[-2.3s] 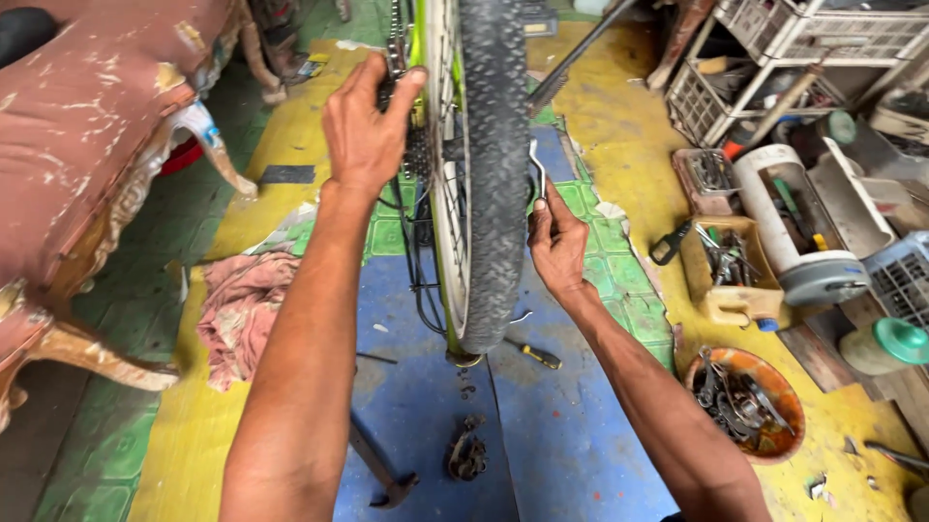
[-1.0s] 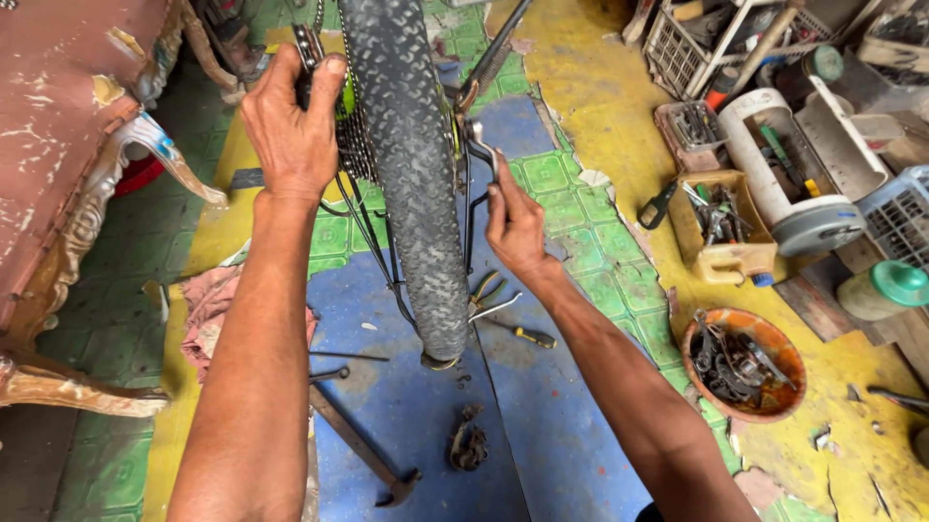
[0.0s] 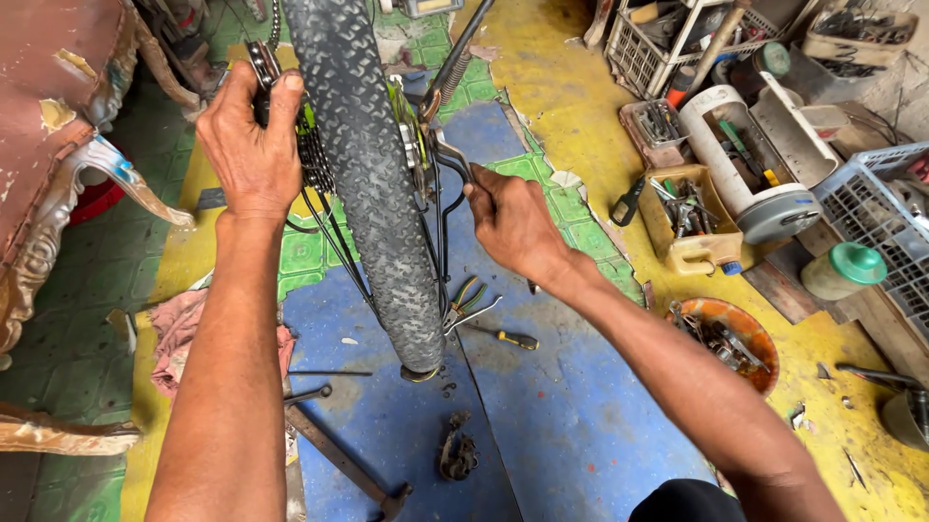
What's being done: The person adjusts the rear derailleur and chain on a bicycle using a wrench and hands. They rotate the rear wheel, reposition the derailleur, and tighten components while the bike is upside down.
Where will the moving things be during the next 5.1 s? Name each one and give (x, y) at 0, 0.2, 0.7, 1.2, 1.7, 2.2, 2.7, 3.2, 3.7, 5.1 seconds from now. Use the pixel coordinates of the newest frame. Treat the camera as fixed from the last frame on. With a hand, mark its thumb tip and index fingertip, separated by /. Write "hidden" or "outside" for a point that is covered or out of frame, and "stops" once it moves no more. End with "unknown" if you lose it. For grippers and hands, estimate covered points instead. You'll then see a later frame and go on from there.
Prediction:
silver ring wrench: (470, 175) (466, 179) (500, 196) (525, 410) (525, 410) (525, 410) (525, 410) (525, 410) (525, 410) (486, 200)
rear derailleur: (266, 84) (264, 84) (262, 84) (258, 83) (257, 80) (250, 81) (248, 78) (257, 81) hidden (261, 86)
bicycle chain: (274, 26) (273, 28) (273, 27) hidden hidden hidden hidden hidden hidden (247, 43)
left hand: (292, 78)/(264, 99) (291, 75)/(260, 101) (289, 76)/(258, 101) (278, 78)/(260, 92) (278, 77)/(263, 90) (264, 76)/(256, 87) (257, 85)/(251, 89) (286, 71)/(262, 90) (261, 121)/(239, 101) (290, 72)/(258, 105)
right hand: (474, 187)/(476, 192) (471, 201)/(469, 167) (499, 221)/(501, 196) (480, 316)/(485, 319) (372, 344)/(397, 298) (360, 323)/(394, 284) (357, 334)/(420, 277) (296, 182)/(374, 73) (553, 235)/(541, 240) (477, 186)/(484, 201)

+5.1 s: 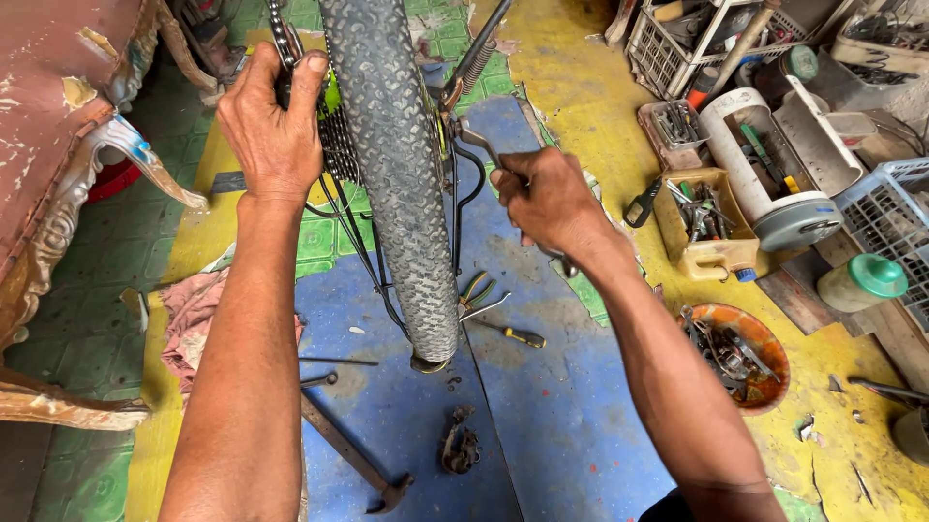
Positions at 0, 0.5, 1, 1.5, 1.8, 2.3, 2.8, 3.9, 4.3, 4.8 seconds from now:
silver ring wrench: (512, 188) (497, 184) (521, 163) (512, 377) (580, 396) stops
bicycle rear wheel with knobby tire: (399, 160) (399, 160) (399, 160) (399, 160) (399, 160) (379, 162) (391, 170) (375, 173) (373, 169) (376, 163)
rear derailleur: (287, 67) (282, 69) (282, 67) (279, 62) (274, 59) (272, 55) (277, 59) (267, 70) (266, 61) (264, 60)
left hand: (317, 54)/(283, 86) (313, 56)/(279, 85) (305, 62)/(282, 70) (301, 64)/(280, 75) (295, 58)/(272, 79) (296, 51)/(273, 69) (295, 49)/(280, 55) (291, 44)/(275, 63) (283, 54)/(275, 52) (280, 54)/(275, 47)
right hand: (497, 178)/(503, 193) (488, 197)/(487, 176) (506, 184)/(516, 153) (499, 349)/(521, 336) (498, 415)/(501, 350) (398, 330)/(432, 268) (488, 334)/(508, 287) (374, 317)/(421, 269) (392, 355)/(435, 296) (385, 311)/(429, 257)

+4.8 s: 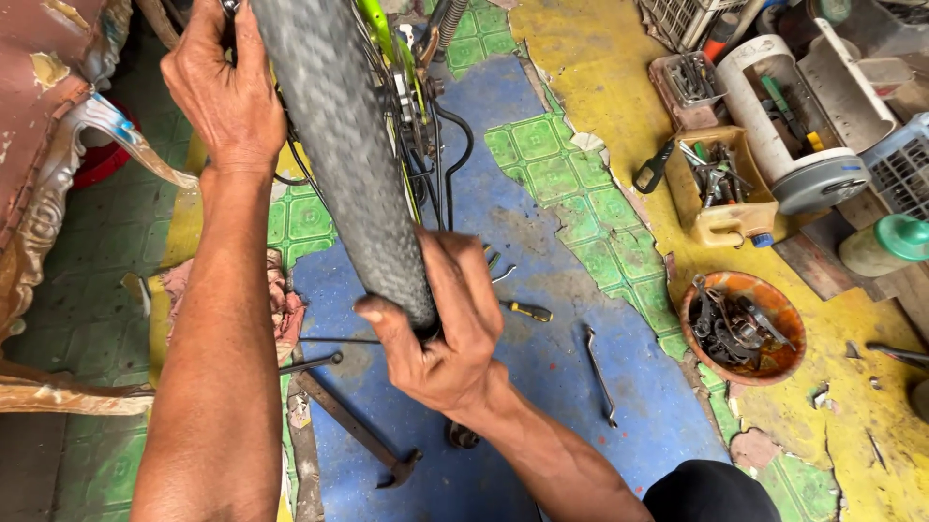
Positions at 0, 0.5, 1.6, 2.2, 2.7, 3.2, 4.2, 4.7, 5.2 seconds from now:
bicycle rear wheel with knobby tire: (348, 138) (351, 142) (350, 132) (401, 112) (407, 93) (400, 88) (388, 83) (381, 82) (388, 75)
rear derailleur: (231, 20) (229, 21) (231, 11) (261, 28) (274, 29) (270, 50) (270, 50) (260, 64) (258, 43)
left hand: (245, 12)/(239, 4) (247, 12)/(235, 0) (255, 4)/(234, 33) outside (284, 9)/outside (275, 158)/(271, 169) (285, 183)/(267, 163) (267, 70)/(264, 44) (259, 75)/(237, 35)
right hand: (377, 301)/(422, 240) (383, 333)/(424, 276) (388, 332)/(428, 278) (413, 319)/(447, 279) (437, 297)/(469, 248) (437, 290)/(472, 235) (424, 305)/(433, 264) (420, 264)/(425, 203) (431, 303)/(444, 237)

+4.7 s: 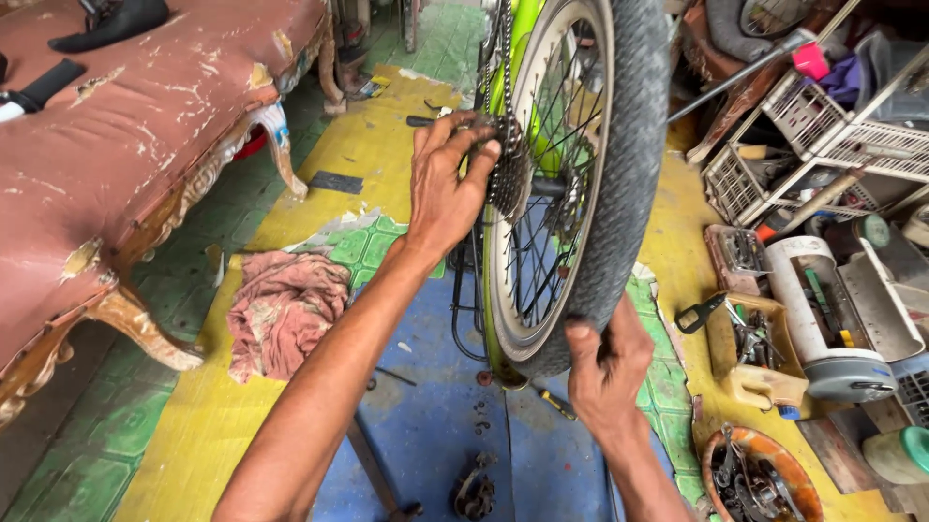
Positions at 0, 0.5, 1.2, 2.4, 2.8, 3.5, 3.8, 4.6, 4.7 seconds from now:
rear derailleur: (476, 142) (482, 129) (483, 138) (491, 136) (495, 110) (491, 100) (494, 94) (493, 108) (491, 113)
bicycle chain: (507, 87) (507, 75) (508, 76) (507, 74) (504, 46) (502, 41) (498, 40) (503, 49) (502, 46)
left hand: (491, 150)/(491, 132) (483, 151)/(476, 121) (499, 181)/(480, 87) (515, 173)/(484, 91) (522, 100)/(488, 98) (524, 76)/(496, 93) (525, 78)/(495, 101) (523, 106)/(498, 97) (521, 113)/(497, 98)
right hand: (579, 322)/(576, 279) (552, 358)/(574, 309) (552, 355)/(567, 318) (554, 354)/(563, 321) (553, 354)/(563, 320) (561, 334)/(560, 306) (521, 372)/(538, 332) (514, 374)/(524, 356) (515, 374)/(525, 354)

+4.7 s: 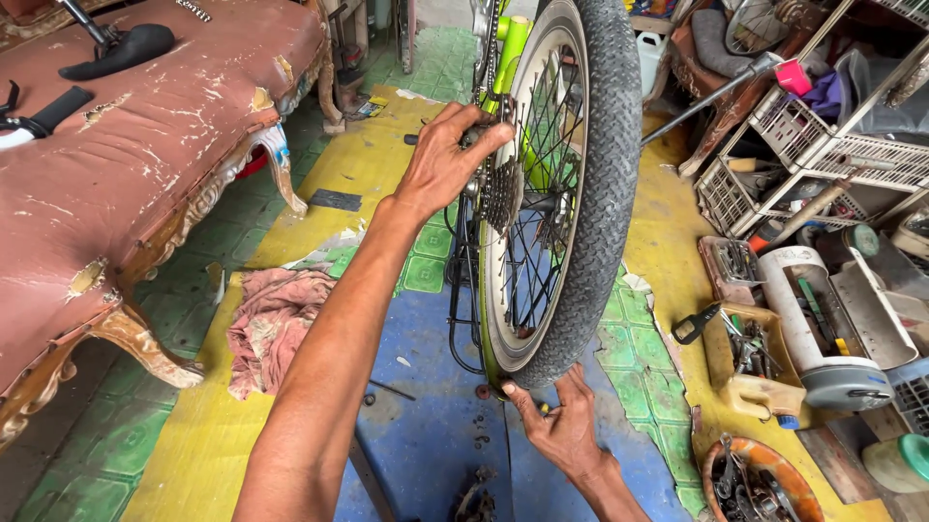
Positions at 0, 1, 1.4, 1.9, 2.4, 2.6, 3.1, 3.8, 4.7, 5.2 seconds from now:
rear derailleur: (482, 133) (475, 150) (474, 143) (477, 147) (474, 152) (472, 152) (472, 159) (471, 163) (474, 154) (474, 154)
bicycle chain: (491, 73) (497, 100) (497, 96) (497, 98) (497, 101) stops
left hand: (510, 134)/(488, 120) (475, 139)/(479, 145) (477, 132)/(479, 159) (468, 138)/(462, 149) (463, 139)/(474, 133) (463, 143)/(471, 141) (461, 234)/(457, 218) (455, 176)/(447, 158) (463, 121)/(477, 144) (462, 123)/(477, 134)
right hand: (510, 386)/(520, 367) (517, 385)/(532, 361) (518, 385)/(532, 359) (518, 382)/(529, 346) (545, 363)/(523, 312) (543, 359)/(549, 290) (541, 357)/(554, 289) (543, 358)/(557, 288) (542, 363)/(552, 289) (542, 360)/(531, 319)

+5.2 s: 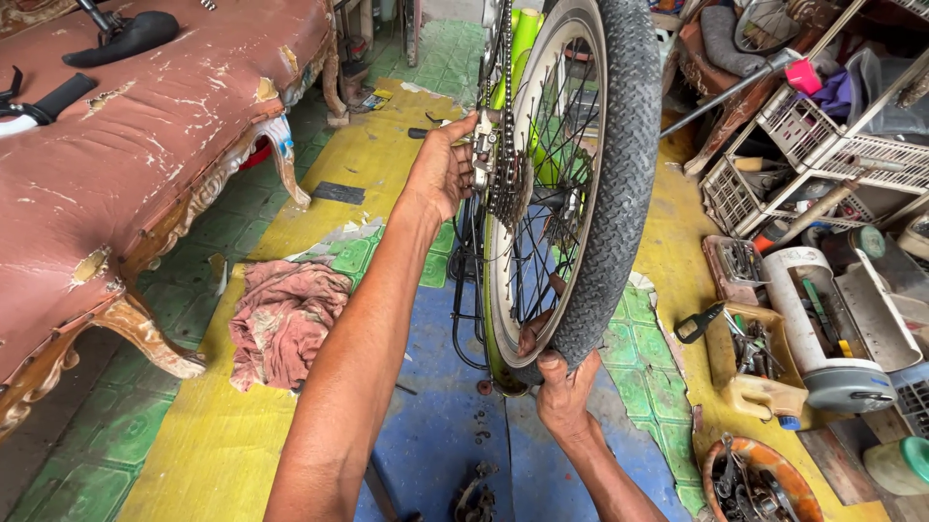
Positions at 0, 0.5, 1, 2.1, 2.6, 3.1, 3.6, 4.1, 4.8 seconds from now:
left hand: (470, 116)/(485, 128) (473, 106)/(488, 130) (481, 108)/(490, 130) (482, 196)/(464, 116) (489, 193)/(464, 101) (494, 193)/(466, 105) (485, 193)/(478, 105) stops
right hand: (549, 357)/(537, 316) (547, 359)/(549, 289) (546, 357)/(541, 299) (547, 355)/(558, 283) (549, 358)/(556, 285) (551, 362)/(555, 286) (549, 361)/(555, 285) (550, 362)/(548, 301) (560, 332)/(566, 325)

